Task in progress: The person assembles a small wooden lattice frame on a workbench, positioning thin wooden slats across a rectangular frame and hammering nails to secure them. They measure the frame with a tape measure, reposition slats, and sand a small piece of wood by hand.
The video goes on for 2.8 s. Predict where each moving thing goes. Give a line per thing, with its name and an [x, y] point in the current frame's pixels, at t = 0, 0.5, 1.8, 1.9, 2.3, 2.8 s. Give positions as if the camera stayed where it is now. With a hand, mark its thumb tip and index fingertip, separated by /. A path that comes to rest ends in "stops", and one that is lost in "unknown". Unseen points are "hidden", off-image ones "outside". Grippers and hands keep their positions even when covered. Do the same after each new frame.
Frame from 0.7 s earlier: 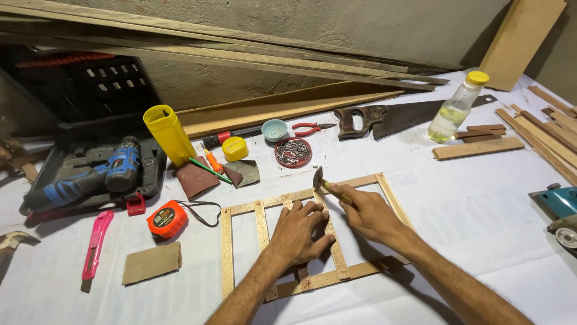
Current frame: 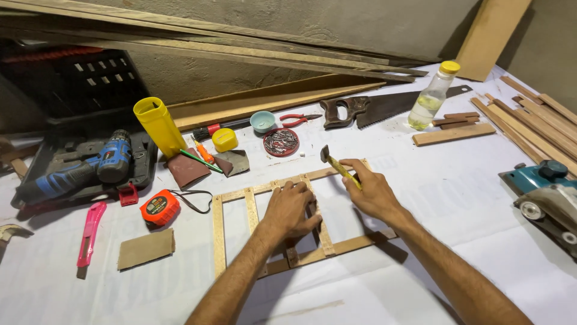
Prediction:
hammer with yellow and black handle: [371, 197] [504, 246] [493, 256] stops
wooden lattice frame: [305, 219] [292, 224] [306, 215] [307, 216] [310, 217] [309, 224]
left hand: [320, 219]/[312, 201] [416, 193]/[413, 183] [275, 227]/[270, 216] [276, 231]/[271, 220] [279, 230]/[274, 221] [231, 245]/[231, 232]
right hand: [344, 179]/[342, 163] [452, 216]/[454, 200] [313, 231]/[323, 206] [313, 232]/[322, 209] [318, 228]/[324, 219] [256, 224]/[258, 201]

